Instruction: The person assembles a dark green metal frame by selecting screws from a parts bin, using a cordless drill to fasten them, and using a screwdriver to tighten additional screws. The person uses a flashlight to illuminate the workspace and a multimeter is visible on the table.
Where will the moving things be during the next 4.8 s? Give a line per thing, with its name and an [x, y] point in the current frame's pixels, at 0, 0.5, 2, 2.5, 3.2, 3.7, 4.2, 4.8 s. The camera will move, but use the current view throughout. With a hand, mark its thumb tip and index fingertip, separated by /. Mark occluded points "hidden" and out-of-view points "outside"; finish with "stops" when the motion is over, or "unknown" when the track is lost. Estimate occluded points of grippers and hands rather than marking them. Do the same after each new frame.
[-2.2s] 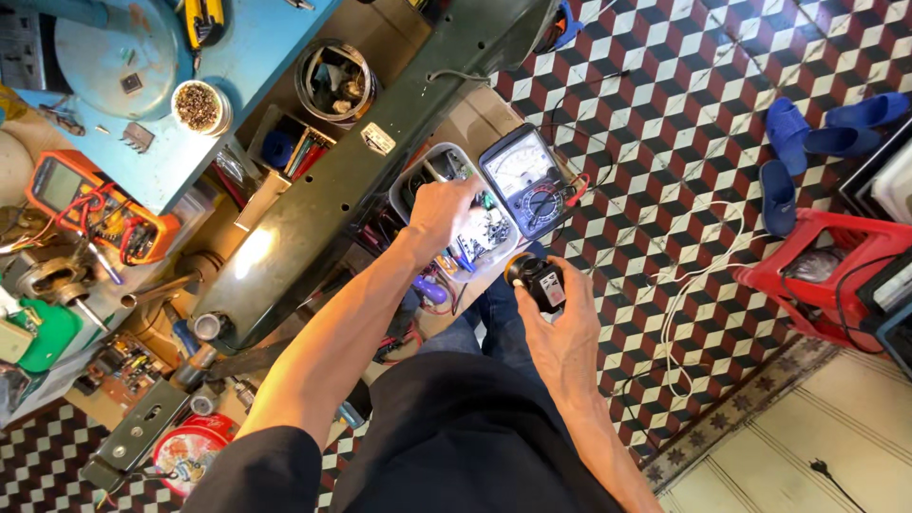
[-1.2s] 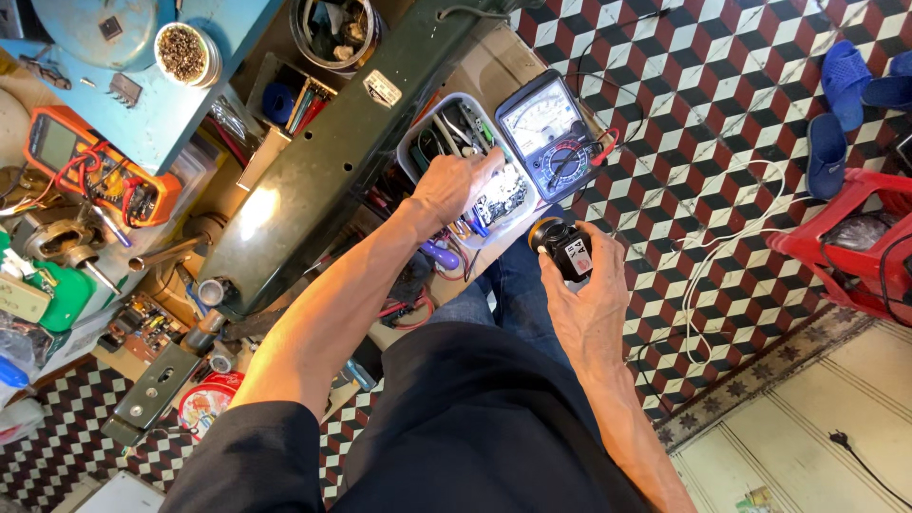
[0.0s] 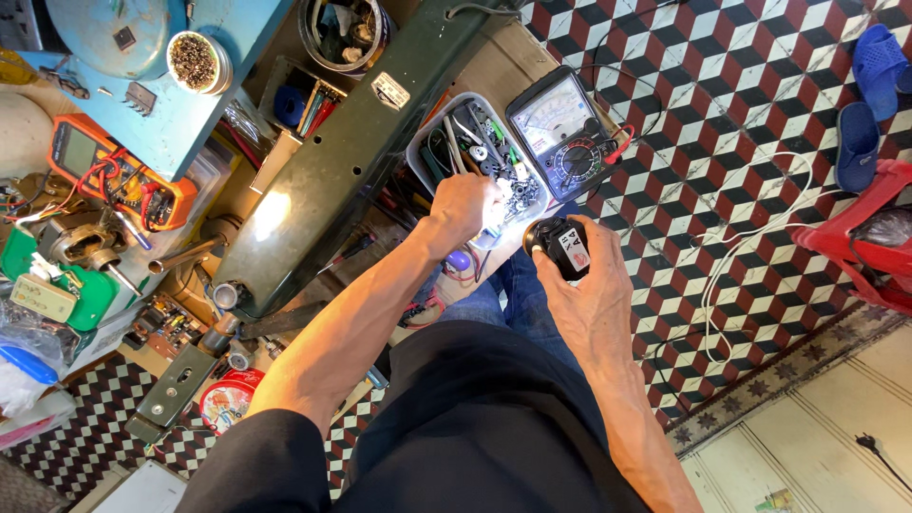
black flashlight with white label: [561, 247] [561, 239] [571, 187] [534, 200] [513, 218] [510, 215] stops
small metal screw: hidden hidden [450, 198] [409, 246] [384, 273] [345, 315] hidden hidden
left hand: [492, 205]/[490, 207] [495, 201]/[494, 202] [452, 224]/[451, 203] [399, 264]/[411, 239] [375, 276]/[392, 284] [348, 304]/[365, 316] [368, 242]/[384, 235] [352, 333]/[361, 322]
right hand: [539, 254]/[569, 221] [539, 247]/[571, 213] [519, 246]/[537, 200] [488, 273]/[493, 228] [459, 266]/[462, 230] [342, 339]/[338, 326] [417, 267]/[412, 237] [480, 116]/[472, 111]

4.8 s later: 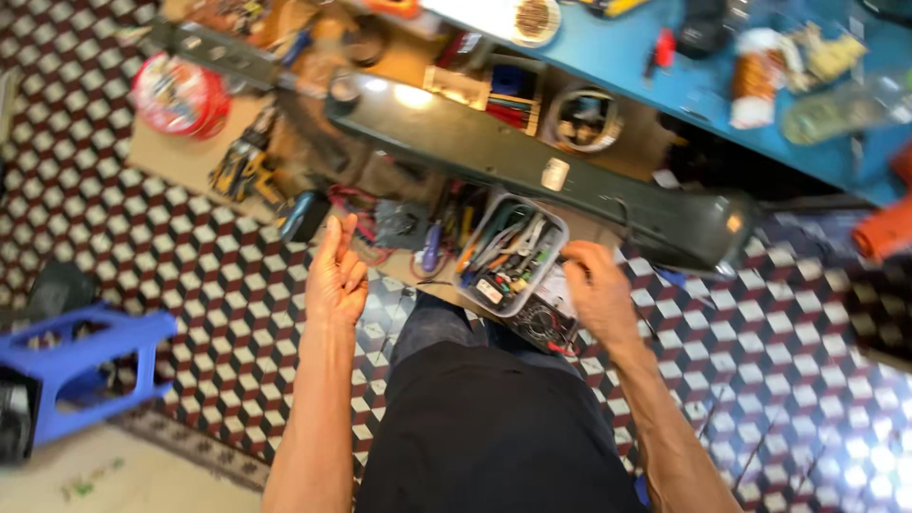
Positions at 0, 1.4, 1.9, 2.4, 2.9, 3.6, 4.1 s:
purple-handled screwdriver: [432, 242] [471, 239] [496, 239] [529, 230] [553, 173] [514, 117] [486, 96]
small metal screw: hidden [426, 161] [441, 158] [474, 144] [491, 131] stops
left hand: [328, 225]/[339, 227] [394, 160]/[417, 166] [425, 156]/[448, 159] [470, 152]/[491, 153] [491, 140]/[506, 132] stops
right hand: [570, 264]/[567, 254] [479, 264]/[486, 242] [501, 261]/[507, 239] [531, 249]/[540, 227] [576, 191]/[600, 177] [530, 129]/[551, 103] [494, 107]/[508, 74]

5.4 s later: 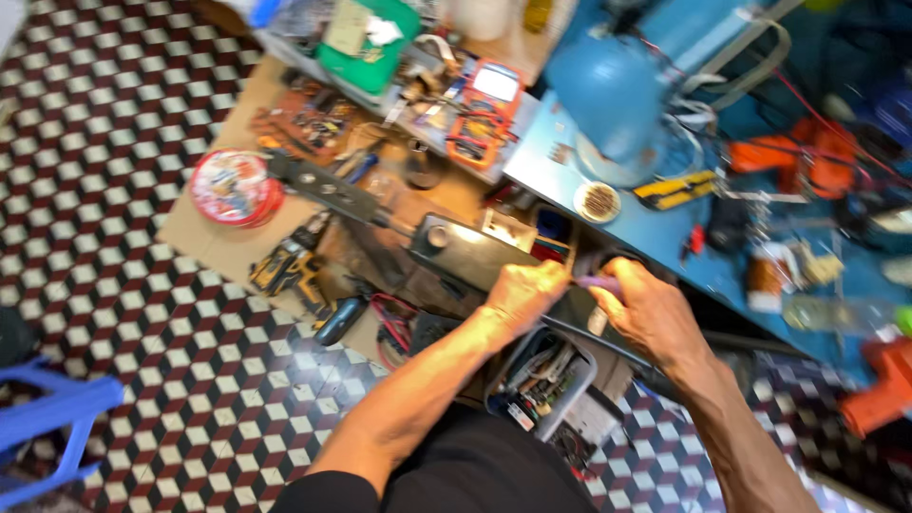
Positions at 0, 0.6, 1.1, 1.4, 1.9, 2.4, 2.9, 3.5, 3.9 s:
purple-handled screwdriver: [591, 282] [602, 272] [584, 281] [583, 280] [572, 281] [568, 271] [565, 273] [553, 270] hidden
long dark green metal frame: [549, 296] [545, 293] [543, 291] [544, 291] [545, 293] [544, 290] [545, 292] [536, 290] [533, 285]
left hand: [555, 287]/[558, 280] [547, 282]/[550, 280] [531, 309]/[524, 274] [514, 297]/[523, 273] [523, 282]/[528, 273] [522, 283]/[525, 277] [522, 279]/[527, 273] [524, 286]/[527, 276] [523, 288]/[525, 279]
right hand: [588, 287]/[606, 270] [588, 274]/[601, 274] [589, 279]/[603, 280] [589, 291]/[590, 273] [576, 287]/[580, 275] [586, 291]/[574, 272] [593, 292]/[571, 266] [586, 297]/[560, 267] [563, 284]/[565, 262]

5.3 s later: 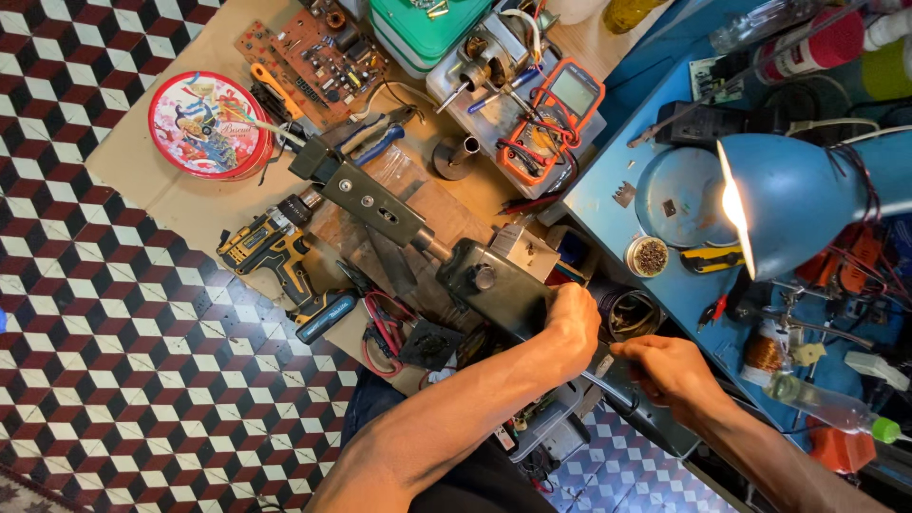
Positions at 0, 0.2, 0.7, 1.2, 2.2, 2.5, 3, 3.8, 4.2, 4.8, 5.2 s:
purple-handled screwdriver: [610, 346] [635, 355] [639, 375] [658, 404] [661, 396] [660, 404] [661, 403] [718, 475] outside outside outside
long dark green metal frame: [570, 339] [572, 346] [556, 338] [550, 336] [551, 337] [549, 336] [552, 334] [562, 350] [552, 362] stops
small metal screw: hidden hidden hidden hidden hidden hidden hidden hidden [644, 442] [610, 457] [629, 483]
left hand: [576, 349]/[580, 328] [568, 345]/[571, 334] [541, 340]/[546, 329] [529, 368]/[552, 326] [529, 368]/[553, 320] [531, 368]/[554, 319] [531, 367]/[553, 317] [564, 373]/[586, 325] [591, 401]/[586, 412] [609, 446]/[604, 448] [637, 477]/[631, 473]
right hand: [626, 349]/[620, 355] [642, 393]/[654, 344] [646, 386]/[651, 367] [650, 406]/[671, 378] [646, 381]/[668, 390] [643, 400]/[674, 388] [649, 403]/[668, 389] [735, 478]/[739, 467] outside outside outside

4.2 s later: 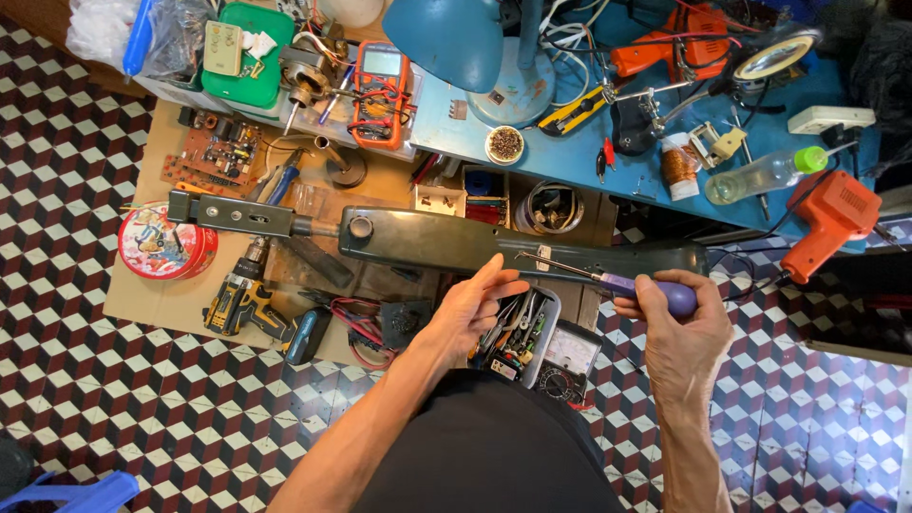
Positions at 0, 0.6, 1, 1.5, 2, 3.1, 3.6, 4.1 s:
purple-handled screwdriver: [620, 284] [639, 368] [687, 396] [765, 306] [743, 270] [728, 256] [724, 248] [735, 245]
long dark green metal frame: [499, 249] [499, 249] [499, 249] [499, 249] [499, 249] [508, 264] [511, 265] [522, 262]
small metal screw: [519, 254] [551, 299] [605, 318] [661, 270] [651, 265] hidden hidden hidden
left hand: [493, 259]/[513, 276] [538, 288]/[545, 296] [603, 306]/[606, 310] [655, 272]/[667, 275] [651, 272]/[663, 270] [603, 298]/[609, 253] [605, 299]/[608, 249] [630, 292]/[621, 252]
right hand: [645, 280]/[655, 274] [668, 383]/[681, 379] [704, 423]/[720, 415] [772, 321]/[787, 311] [746, 275]/[755, 262] [721, 255]/[744, 251] [718, 253]/[732, 235] [732, 251]/[740, 227]

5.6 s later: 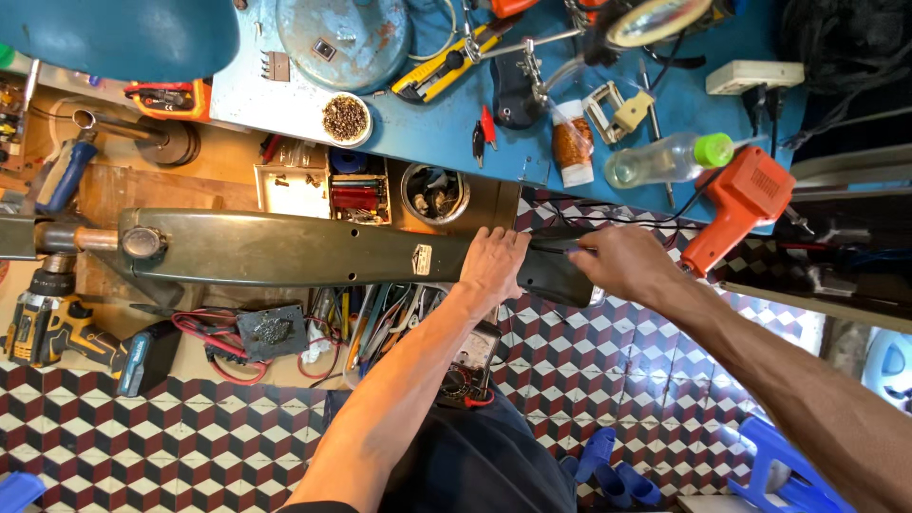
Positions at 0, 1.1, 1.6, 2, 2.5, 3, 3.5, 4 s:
purple-handled screwdriver: [581, 251] [585, 261] [591, 258] [586, 235] [628, 209] [318, 342] [197, 339] hidden
yellow and black cordless drill: [64, 332] [64, 332] [64, 332] [64, 332] [64, 332] [64, 332] [84, 353] [16, 458]
long dark green metal frame: [366, 255] [375, 255] [379, 257] [378, 232] [390, 220] [369, 235] stops
left hand: [518, 292]/[522, 238] [508, 269]/[517, 239] [510, 279]/[522, 241] [517, 259]/[519, 238] [532, 279]/[530, 226] [125, 350]/[122, 344] [71, 335]/[39, 322] [32, 413]/[18, 419]
right hand: [573, 253]/[584, 246] [579, 268]/[597, 241] [583, 270]/[586, 256] [578, 242]/[603, 231] [621, 213]/[630, 203] [325, 353]/[323, 329] [216, 376]/[209, 334] [17, 480]/outside

